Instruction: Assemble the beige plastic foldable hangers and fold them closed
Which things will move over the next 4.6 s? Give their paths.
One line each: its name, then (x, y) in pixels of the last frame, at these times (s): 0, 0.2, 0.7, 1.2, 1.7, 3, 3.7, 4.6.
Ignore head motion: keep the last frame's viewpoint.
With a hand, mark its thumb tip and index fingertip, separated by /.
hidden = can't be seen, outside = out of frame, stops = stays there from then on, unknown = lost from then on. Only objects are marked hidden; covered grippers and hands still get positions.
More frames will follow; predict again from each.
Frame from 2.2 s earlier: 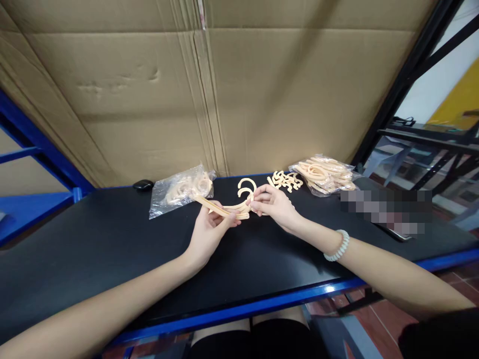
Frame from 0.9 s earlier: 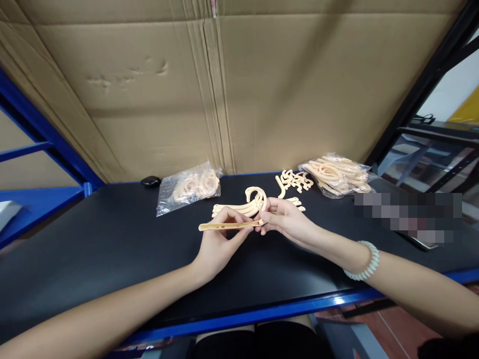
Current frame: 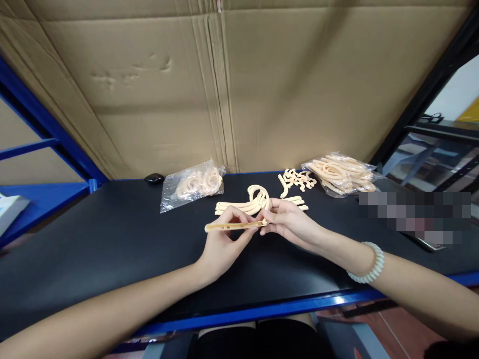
beige plastic foldable hanger: (254, 224) (256, 225) (253, 220) (248, 221) (248, 220) (253, 221) (251, 223) (258, 200)
beige plastic hanger arm: hidden hidden hidden hidden hidden (265, 192) (268, 198) (279, 204)
left hand: (257, 227)/(248, 228) (258, 228)/(248, 232) (255, 222)/(243, 217) (259, 224)/(241, 214) (257, 225)/(243, 217) (255, 226)/(251, 220) (254, 225)/(247, 223) (229, 203)/(229, 199)
right hand: (260, 213)/(269, 217) (260, 214)/(270, 218) (259, 214)/(269, 217) (258, 214)/(256, 217) (284, 194)/(279, 198) (261, 214)/(259, 212) (257, 223)/(256, 220) (295, 203)/(293, 202)

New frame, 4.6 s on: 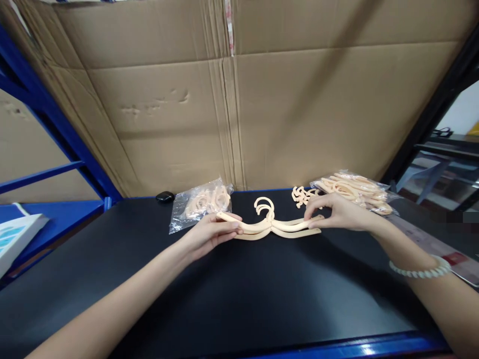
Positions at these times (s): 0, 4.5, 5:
right hand: (309, 226)/(306, 224) (302, 203)/(290, 203) (421, 206)/(404, 203)

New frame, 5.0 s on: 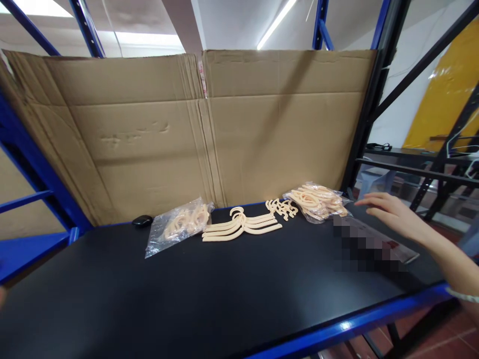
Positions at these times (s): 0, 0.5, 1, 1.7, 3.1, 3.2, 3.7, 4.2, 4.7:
beige notched hanger end piece: hidden hidden hidden (274, 206) (278, 214) (275, 204) (284, 214) (283, 222) (283, 224)

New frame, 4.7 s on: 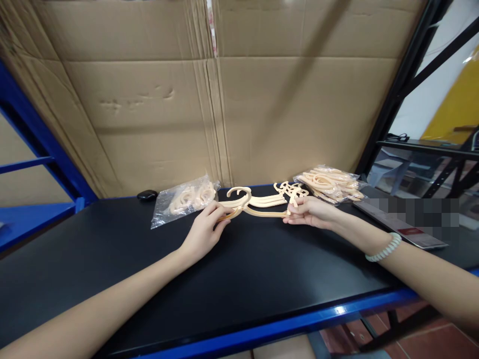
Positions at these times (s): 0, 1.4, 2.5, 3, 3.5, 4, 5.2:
beige plastic foldable hanger: (245, 207) (250, 223) (247, 226) stops
beige plastic hanger arm: (266, 214) (278, 226) (275, 229) stops
beige notched hanger end piece: (293, 202) (309, 218) (312, 224) stops
beige notched hanger end piece: hidden hidden hidden hidden hidden (298, 195) (304, 180)
left hand: (227, 218)/(235, 214) (228, 231)/(235, 228) (217, 214)/(221, 215) (218, 212)/(221, 213) (217, 214)/(220, 213) (219, 216)/(224, 210) (220, 211)/(222, 211)
right hand: (286, 210)/(292, 210) (313, 213)/(310, 212) (299, 203)/(300, 204) (293, 202)/(287, 201) (302, 192)/(294, 194) (301, 199)/(294, 202) (306, 181)/(301, 182)

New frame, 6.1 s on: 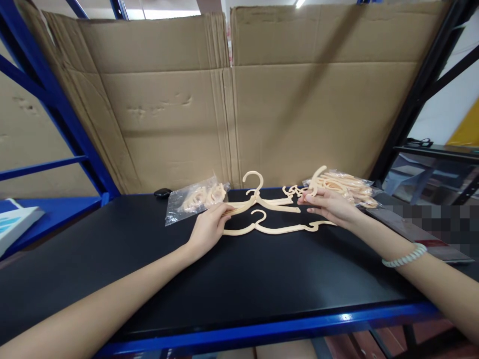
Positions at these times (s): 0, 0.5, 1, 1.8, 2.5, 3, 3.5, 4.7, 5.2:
beige plastic foldable hanger: (254, 199) (257, 203) (259, 207) (257, 204) (255, 194) (250, 212) (256, 226) (257, 221) (258, 218)
beige notched hanger end piece: (315, 181) (309, 192) (306, 196) (309, 194) (315, 188) (316, 201) (319, 225) hidden hidden
left hand: (227, 215)/(234, 213) (228, 216)/(234, 214) (228, 217)/(234, 215) (228, 216)/(235, 214) (233, 215)/(236, 209) (219, 224)/(219, 229) (219, 238)/(222, 243) (230, 231)/(233, 227) (235, 230)/(239, 226)
right hand: (305, 198)/(303, 197) (301, 204)/(303, 205) (300, 206)/(301, 207) (300, 203)/(305, 205) (305, 195)/(307, 197) (319, 198)/(314, 196) (326, 227)/(324, 225) (297, 220)/(292, 213) (290, 225)/(289, 225)

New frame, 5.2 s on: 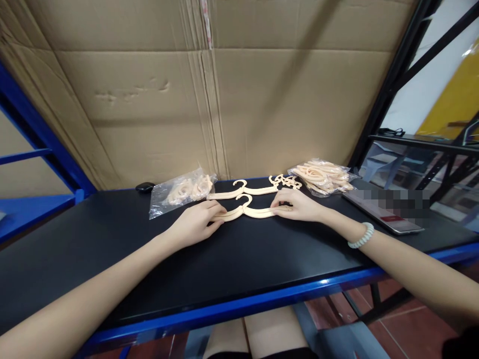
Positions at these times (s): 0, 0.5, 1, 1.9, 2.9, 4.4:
beige plastic foldable hanger: (243, 189) (243, 189) (243, 189) (243, 189) (242, 192) (245, 164)
beige notched hanger end piece: hidden hidden hidden hidden (274, 180) (289, 158)
left hand: (221, 220)/(225, 216) (222, 220)/(226, 215) (221, 220)/(226, 215) (219, 207)/(210, 215) (227, 196)/(231, 196) (237, 181)/(234, 181)
right hand: (274, 212)/(273, 212) (274, 210)/(274, 211) (274, 210)/(273, 211) (278, 197)/(287, 202) (278, 181)/(273, 183) (297, 152)/(294, 150)

